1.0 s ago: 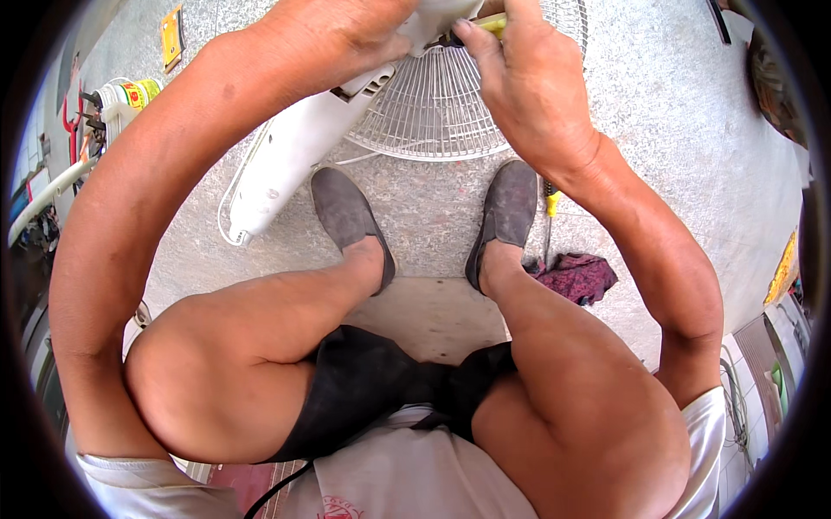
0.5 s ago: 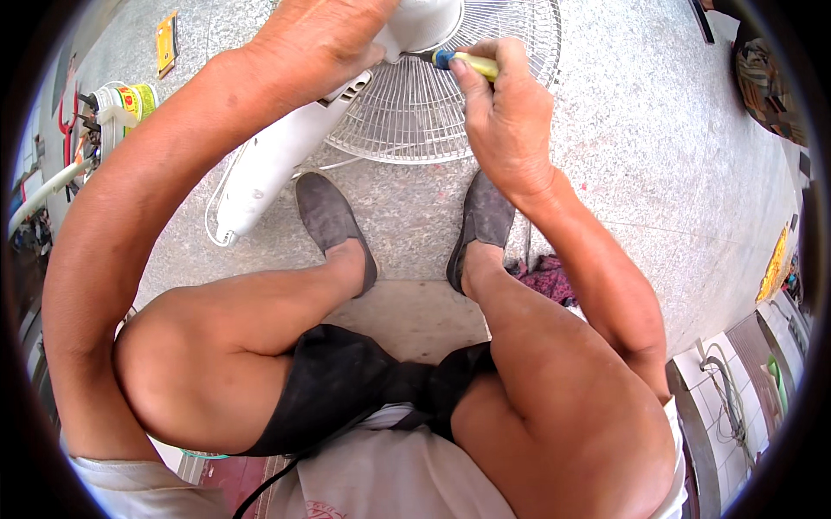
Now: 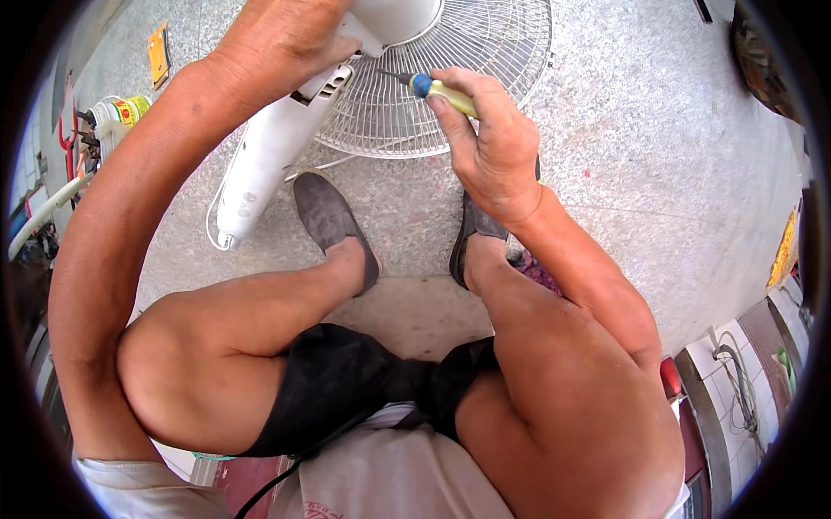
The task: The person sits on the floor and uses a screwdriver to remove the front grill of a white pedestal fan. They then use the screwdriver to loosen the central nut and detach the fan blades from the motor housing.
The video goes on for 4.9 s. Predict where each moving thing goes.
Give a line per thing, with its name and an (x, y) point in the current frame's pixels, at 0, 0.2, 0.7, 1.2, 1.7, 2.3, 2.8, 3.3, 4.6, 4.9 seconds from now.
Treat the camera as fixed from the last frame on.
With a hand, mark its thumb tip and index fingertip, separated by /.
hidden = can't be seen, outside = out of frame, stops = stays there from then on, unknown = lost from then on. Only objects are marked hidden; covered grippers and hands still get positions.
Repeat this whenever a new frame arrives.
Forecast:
yellow-green and blue screwdriver: (434, 90) (451, 85) hidden hidden hidden hidden hidden hidden hidden (489, 40)
left hand: (339, 40)/outside (336, 42)/outside (329, 41)/outside (336, 41)/outside (336, 35)/outside (338, 26)/outside (353, 54)/(340, 39) (346, 41)/(325, 31) (366, 34)/(299, 1) (365, 32)/(297, 2)
right hand: (434, 96)/(441, 73) (447, 85)/(459, 72) (427, 53)/(462, 19) (362, 62)/outside (376, 59)/outside (375, 60)/outside (381, 57)/outside (383, 52)/outside (384, 42)/outside (450, 31)/(485, 7)

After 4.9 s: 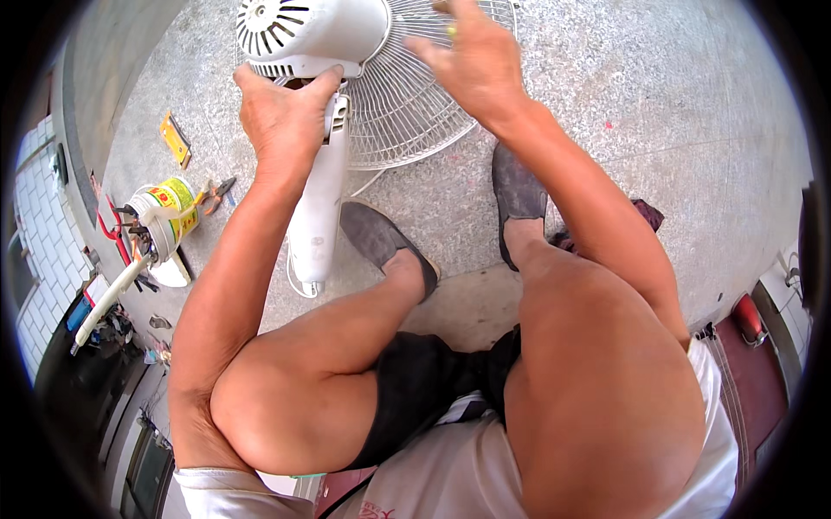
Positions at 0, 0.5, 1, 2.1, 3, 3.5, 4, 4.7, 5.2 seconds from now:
white pedestal fan: (343, 70) (343, 69) (328, 50) (343, 64) (347, 66) (353, 59) stops
yellow-green and blue screwdriver: (453, 32) (465, 143) (450, 85) (358, 54) (436, 80) (470, 94) (478, 120) (485, 122) (515, 22)
left hand: (338, 72)/(269, 67) (330, 66)/(265, 60) (308, 40)/(266, 39) (333, 60)/(265, 70) (289, 78)/outside (280, 72)/outside (299, 62)/outside (311, 55)/outside (307, 56)/outside
right hand: (413, 39)/(435, 2) (420, 98)/(426, 111) (417, 83)/(428, 84) (306, 57)/(350, 63) (286, 78)/(328, 69) (407, 45)/(427, 59) (442, 112)/(451, 122) (448, 74)/(451, 82) outside

